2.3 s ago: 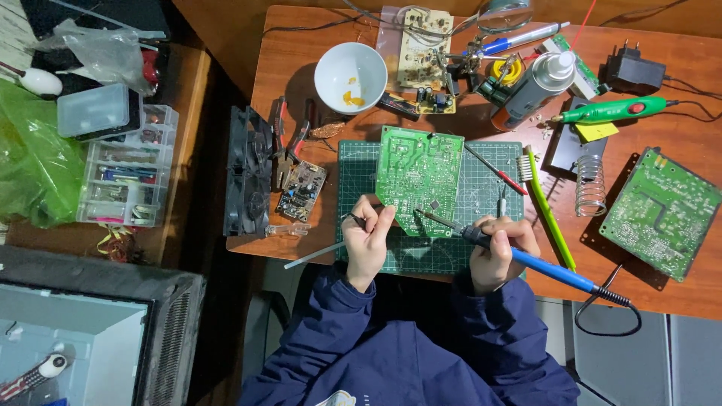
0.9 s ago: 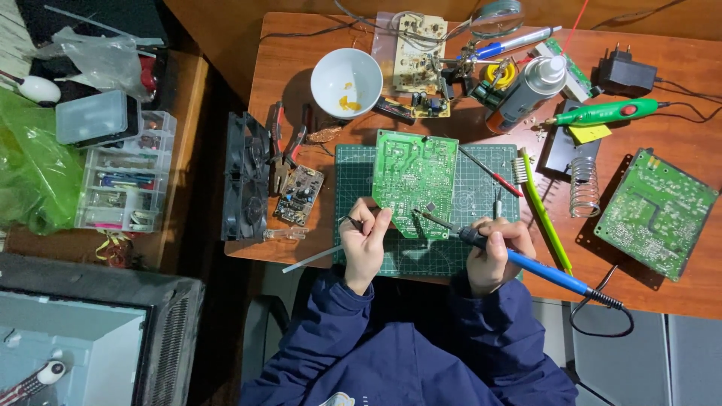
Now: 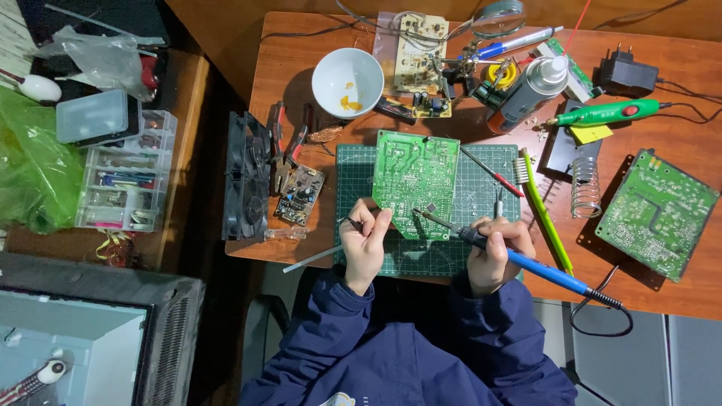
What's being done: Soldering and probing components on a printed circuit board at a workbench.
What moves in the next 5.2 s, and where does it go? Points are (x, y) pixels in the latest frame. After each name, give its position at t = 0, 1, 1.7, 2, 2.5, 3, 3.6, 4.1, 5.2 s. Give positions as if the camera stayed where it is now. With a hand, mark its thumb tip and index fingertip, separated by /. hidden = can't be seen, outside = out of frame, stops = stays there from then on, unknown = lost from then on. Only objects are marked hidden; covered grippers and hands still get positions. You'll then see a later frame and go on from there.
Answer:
right hand: (494, 234)/(484, 235) (493, 232)/(483, 233) (508, 234)/(496, 235) (505, 231)/(496, 234) (511, 235)/(500, 237) (517, 242)/(505, 242) (512, 241)/(500, 243) (506, 239)/(497, 243) (506, 239)/(497, 243)

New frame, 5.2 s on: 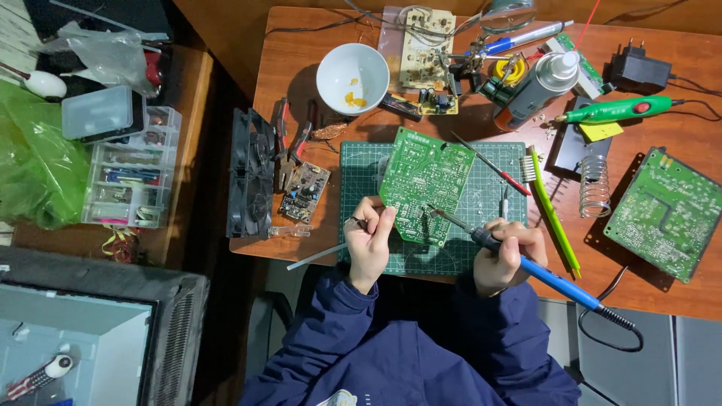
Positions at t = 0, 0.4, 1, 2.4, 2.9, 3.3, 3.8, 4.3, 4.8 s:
blue-handled soldering iron: (522, 263) (524, 264) (522, 261) (523, 261) (524, 259) (523, 258) (523, 257) (562, 273) (536, 272)
black tweezers: (360, 223) (358, 221) (360, 221) (362, 220) (377, 212) (375, 226) (372, 222) (420, 254) (434, 241)
left hand: (389, 208)/(369, 235) (388, 207)/(368, 235) (387, 208)/(368, 235) (390, 206)/(371, 233) (395, 208)/(380, 237) (394, 215)/(384, 226) (393, 214)/(371, 234) (434, 260)/(418, 257) (438, 247)/(435, 243)
right hand: (512, 238)/(503, 242) (520, 241)/(502, 242) (518, 237)/(501, 240) (522, 238)/(502, 238) (519, 238)/(500, 237) (516, 236)/(498, 236) (520, 235)/(500, 235) (562, 250)/(539, 246) (533, 251)/(515, 244)

